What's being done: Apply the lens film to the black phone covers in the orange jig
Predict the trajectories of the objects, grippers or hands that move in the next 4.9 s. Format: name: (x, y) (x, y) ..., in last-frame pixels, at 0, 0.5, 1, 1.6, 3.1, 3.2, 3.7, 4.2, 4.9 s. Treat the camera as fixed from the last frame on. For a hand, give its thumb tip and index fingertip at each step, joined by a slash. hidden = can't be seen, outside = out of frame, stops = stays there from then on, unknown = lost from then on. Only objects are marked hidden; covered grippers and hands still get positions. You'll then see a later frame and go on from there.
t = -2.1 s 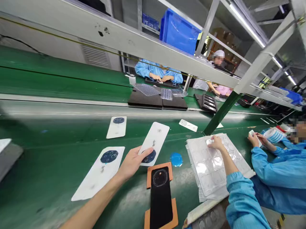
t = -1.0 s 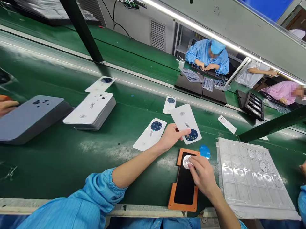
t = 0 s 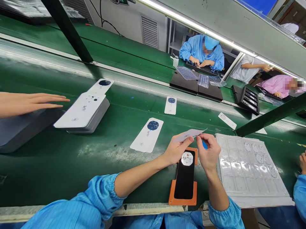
white phone back cover: (190, 135) (195, 141) (198, 143) (175, 136) (186, 177) (186, 176) (218, 159) (220, 153) (222, 119)
white phone back cover: (171, 106) (171, 106) (171, 106) (171, 106) (171, 106) (171, 106) (171, 106) (171, 106) (190, 108)
round camera lens piece: (187, 158) (187, 158) (187, 158) (187, 158) hidden hidden (203, 162) (209, 158) hidden
left hand: (194, 137)/(199, 134) (195, 148)/(202, 136) (198, 152)/(204, 137) (179, 144)/(183, 144) (179, 174)/(185, 164) (178, 175)/(186, 164) (196, 163)/(196, 161) (205, 164)/(202, 166) (190, 155)/(190, 151)
right hand: (199, 138)/(198, 138) (201, 139)/(198, 137) (201, 140)/(199, 138) (213, 151)/(214, 157) (198, 178)/(190, 163) (198, 179)/(189, 163) (218, 165)/(214, 154) (210, 159)/(206, 153) (188, 115)/(198, 113)

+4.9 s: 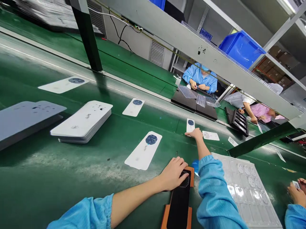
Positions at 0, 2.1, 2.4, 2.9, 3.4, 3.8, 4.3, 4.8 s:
white phone back cover: (190, 126) (178, 137) (176, 137) (190, 151) (196, 162) (198, 165) (198, 167) (192, 154)
round camera lens piece: hidden (205, 173) (185, 179) (189, 180) stops
left hand: (187, 174)/(187, 169) (180, 140)/(177, 139) (181, 141)/(181, 139) (190, 155)/(191, 160) (192, 164)/(199, 157) (193, 169)/(200, 158) (191, 172)/(198, 156) (188, 158)/(191, 164)
right hand: (186, 132)/(196, 130) (208, 175)/(203, 170) (187, 186)/(181, 179) (196, 168)/(194, 165) (198, 161)/(196, 162) (200, 162)/(197, 162) (199, 161)/(196, 160) (204, 160)/(202, 163)

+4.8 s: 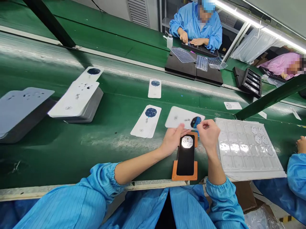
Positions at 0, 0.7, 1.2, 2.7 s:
white phone back cover: (185, 119) (192, 155) (189, 154) (206, 143)
left hand: (184, 124)/(190, 129) (181, 152)/(192, 146) (180, 150)/(186, 145) (187, 145)/(190, 135)
right hand: (203, 126)/(201, 128) (202, 154)/(193, 146) (198, 150)/(190, 144) (207, 149)/(203, 143)

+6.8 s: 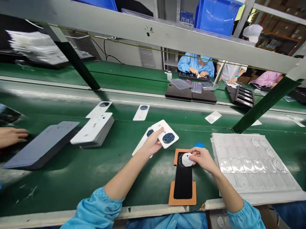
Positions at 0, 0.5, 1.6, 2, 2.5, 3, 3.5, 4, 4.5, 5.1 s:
white phone back cover: (163, 133) (165, 135) (173, 145) (176, 146) (181, 145) (177, 150) (185, 173) (184, 174) (184, 174) (196, 169)
left hand: (168, 131)/(166, 131) (168, 137)/(167, 135) (174, 147)/(182, 150) (175, 149)/(182, 143) (178, 149)/(184, 144) (173, 157)/(179, 152) (176, 168)/(184, 163) (175, 176)/(182, 164) (175, 175)/(182, 166) (177, 169)/(179, 150)
right hand: (189, 158)/(188, 155) (186, 164)/(183, 159) (183, 146)/(181, 148) (183, 146)/(181, 147) (187, 145)/(186, 148) (207, 151)/(208, 154) (195, 166)/(187, 162) (194, 173)/(185, 163) (194, 175)/(185, 163) (202, 173)/(195, 166)

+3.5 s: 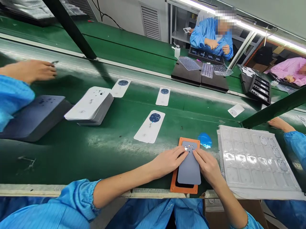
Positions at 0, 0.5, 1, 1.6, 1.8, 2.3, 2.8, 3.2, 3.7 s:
white phone back cover: (189, 163) (188, 162) (187, 161) (201, 167) (220, 163) (224, 168) (196, 157) (180, 167) (190, 133)
round camera lens piece: hidden hidden hidden hidden (203, 156) (208, 160) (194, 161) (195, 153) (196, 145)
left hand: (180, 157)/(189, 153) (178, 165)/(186, 153) (178, 164)/(186, 155) (182, 160)/(185, 140) (197, 158)/(196, 156) (201, 163)/(200, 166) (195, 164)/(196, 160) (184, 165)/(194, 162) (194, 147)/(193, 141)
right hand: (199, 158)/(192, 152) (198, 164)/(189, 152) (198, 166)/(189, 153) (208, 167)/(202, 160) (218, 162)/(213, 157) (208, 166)/(210, 160) (204, 164)/(203, 162) (204, 169)/(205, 168) (204, 145)/(204, 143)

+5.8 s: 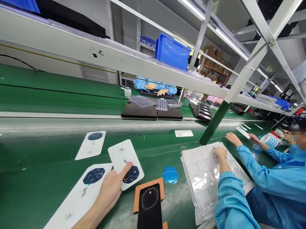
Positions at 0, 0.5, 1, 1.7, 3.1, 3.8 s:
white phone back cover: (126, 164) (105, 169) (98, 169) (86, 173) (107, 186) (107, 173)
round camera lens piece: hidden hidden (211, 145) (144, 199) stops
left hand: (131, 162)/(134, 159) (133, 164)/(136, 160) (130, 162)/(132, 158) (125, 160)/(130, 154) (143, 178)/(152, 164) (126, 165)/(137, 162)

